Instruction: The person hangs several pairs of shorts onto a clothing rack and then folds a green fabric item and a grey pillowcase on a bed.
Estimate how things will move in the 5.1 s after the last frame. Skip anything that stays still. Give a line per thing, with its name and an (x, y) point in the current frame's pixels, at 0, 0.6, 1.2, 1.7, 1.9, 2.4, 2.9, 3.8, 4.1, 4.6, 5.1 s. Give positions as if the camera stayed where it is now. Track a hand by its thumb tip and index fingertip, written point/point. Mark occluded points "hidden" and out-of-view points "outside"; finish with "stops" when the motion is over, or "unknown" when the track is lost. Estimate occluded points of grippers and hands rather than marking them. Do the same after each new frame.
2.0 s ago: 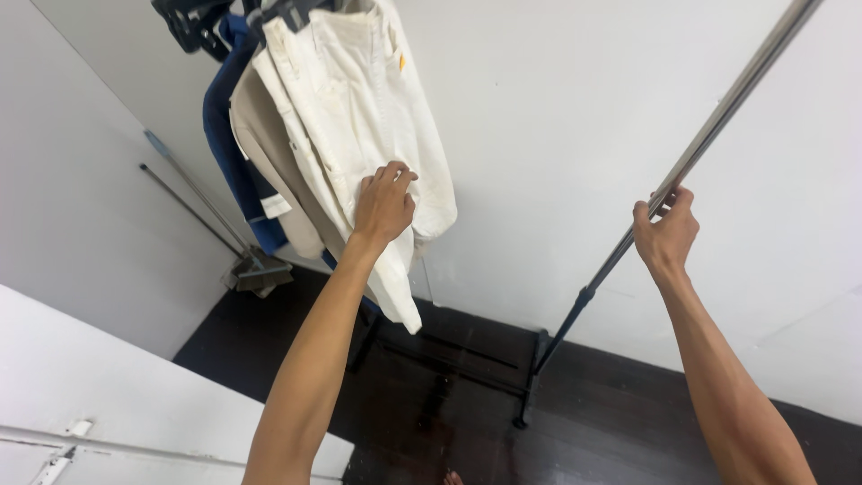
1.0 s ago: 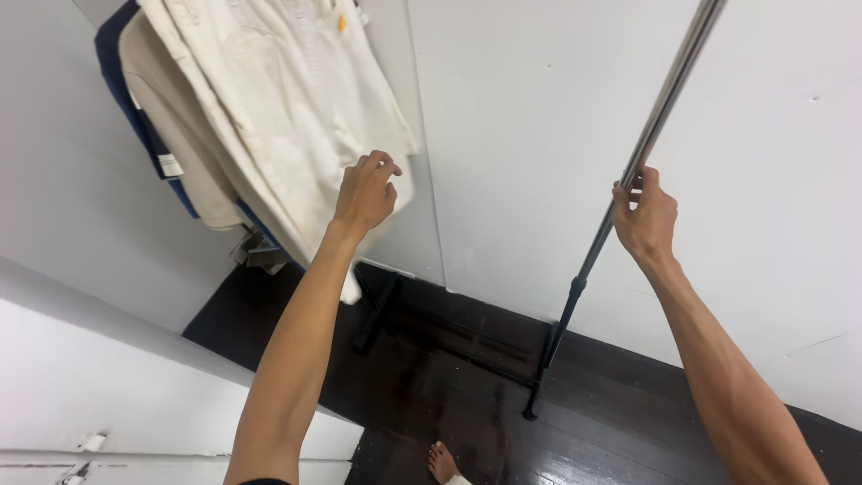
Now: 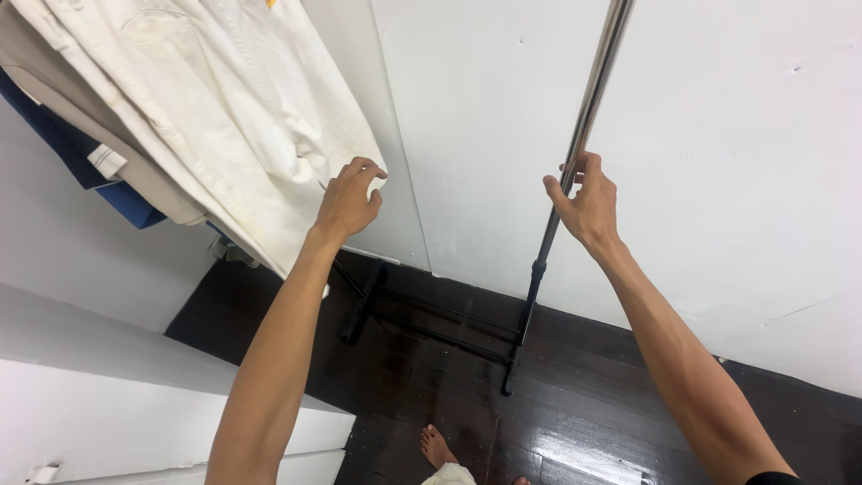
metal clothing rack with black base: (539, 269) (542, 269) (552, 293) (552, 293) (552, 293) hidden hidden hidden hidden hidden hidden
left hand: (373, 193)/(380, 179) (380, 196)/(390, 184) (432, 228)/(439, 214) (640, 369)/(650, 363) (734, 484)/(748, 477) outside outside outside outside outside outside
right hand: (549, 180)/(574, 160) (561, 182)/(586, 165) (565, 233)/(607, 208) (676, 396)/(689, 381) outside outside outside outside outside outside outside

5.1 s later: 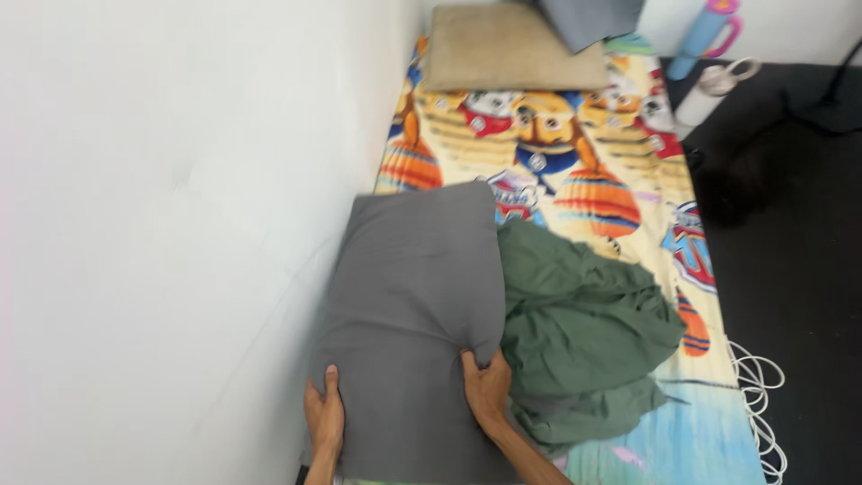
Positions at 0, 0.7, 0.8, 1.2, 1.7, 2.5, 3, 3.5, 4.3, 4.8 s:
grey pillow: (411, 330) (538, 55) stops
small green pillowcase: (586, 401) (575, 314) (570, 304) (505, 310) (446, 220) (444, 241) (446, 191) (455, 169) (443, 64) (437, 161)
left hand: (332, 366)/(319, 373) (445, 264)/(443, 251) (454, 299)/(451, 281) (472, 310)/(463, 288) (349, 138)/(371, 132) (394, 166)/(411, 168) (362, 108)/(391, 121) (349, 109)/(336, 104) outside (286, 43)/(304, 61)
right hand: (466, 355)/(475, 348) (518, 300)/(547, 269) (532, 320)/(545, 303) (455, 312)/(468, 298) (488, 189)/(499, 212) (445, 157)/(448, 154) (504, 128)/(497, 107) (510, 93)/(544, 83) outside (562, 87)/(567, 92)

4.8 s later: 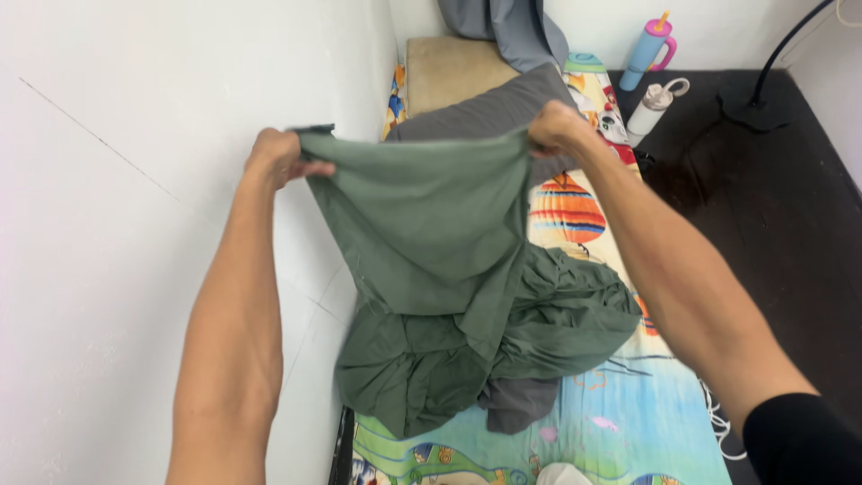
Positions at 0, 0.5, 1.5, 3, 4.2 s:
small green pillowcase: (431, 226) (432, 228) (441, 364) (424, 392) (403, 269)
left hand: (297, 136)/(311, 145) (311, 234)/(305, 262) (338, 392)/(347, 380) (453, 314)/(452, 274) (297, 229)/(277, 206)
right hand: (529, 144)/(534, 147) (562, 210)/(550, 186) (531, 352)/(517, 340) (453, 307)/(459, 285) (488, 159)/(494, 164)

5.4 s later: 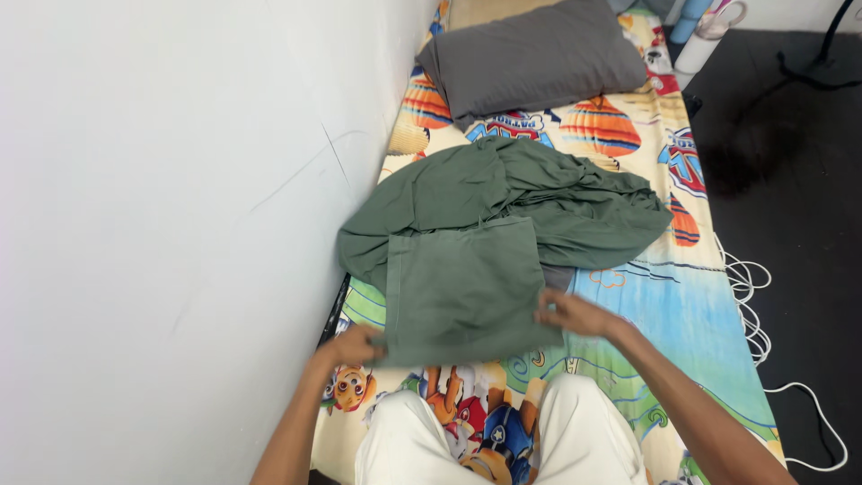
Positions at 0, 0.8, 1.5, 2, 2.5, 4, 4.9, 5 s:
small green pillowcase: (465, 294) (456, 291) (457, 300) (430, 250) (455, 237) (450, 301) (616, 293) (651, 307)
left hand: (379, 356)/(386, 346) (403, 316)/(385, 330) (470, 309)/(478, 258) (380, 183)/(389, 172) (325, 272)/(346, 249) (420, 319)/(415, 301) (572, 293)/(570, 284) (556, 298)/(549, 280)
right hand: (537, 318)/(542, 315) (524, 279)/(547, 286) (503, 279)/(507, 275) (518, 248)/(508, 236) (573, 258)/(551, 237) (485, 271)/(495, 253) (657, 288)/(651, 288) (682, 302)/(699, 299)

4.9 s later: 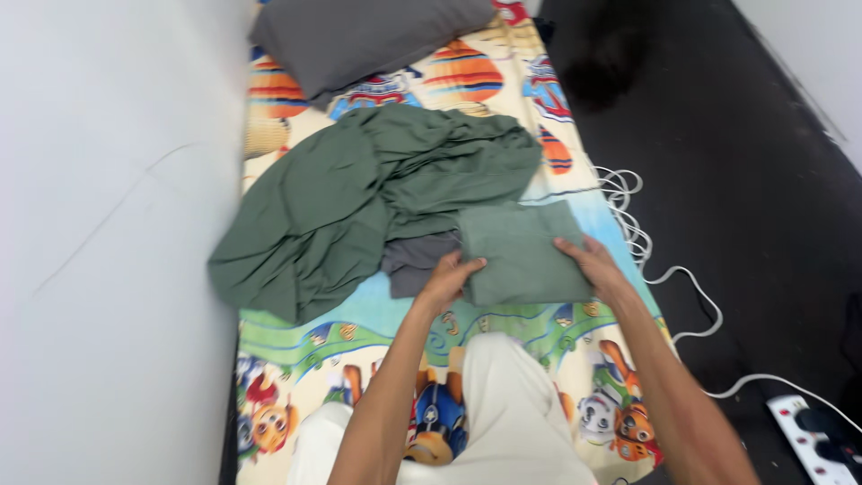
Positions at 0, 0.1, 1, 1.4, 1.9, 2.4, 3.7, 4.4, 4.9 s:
small green pillowcase: (525, 253) (567, 253) (589, 314) stops
grey pillowcase: (416, 263) (416, 263) (401, 213) (244, 230) (179, 268) (104, 349) (323, 267) (381, 266) (395, 279)
left hand: (480, 264)/(480, 253) (471, 269)/(462, 252) (376, 191)/(378, 186) outside outside unknown
right hand: (559, 242)/(558, 240) (589, 246)/(606, 239) (431, 221)/(427, 207) (355, 199)/(349, 155) (240, 326)/(299, 256) (457, 7)/outside (443, 144)/(462, 146) (516, 225)/(496, 229) (507, 283)/(501, 294)

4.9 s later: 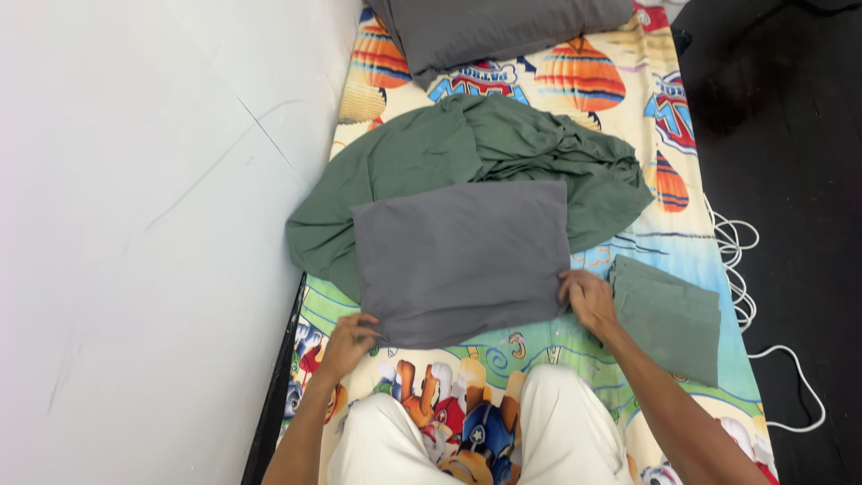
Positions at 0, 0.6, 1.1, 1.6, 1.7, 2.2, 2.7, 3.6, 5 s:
grey pillowcase: (463, 263) (466, 290) (466, 245) (457, 243) (446, 247) (457, 268) (450, 281) (452, 247) (446, 252)
left hand: (369, 343)/(382, 337) (362, 240)/(344, 251) (324, 189)/(327, 165) (386, 268)/(379, 271) (379, 287)/(370, 290) (352, 269)/(360, 279) (344, 291)/(347, 303) (291, 225)/(295, 212) (273, 256)/(279, 234)
right hand: (574, 284)/(565, 295) (543, 203)/(562, 223) (596, 146)/(592, 145) (554, 231)/(550, 237) (533, 265)/(530, 265) (538, 259)/(550, 269) (556, 239)/(556, 234) (634, 147)/(632, 141) (604, 180)/(604, 168)

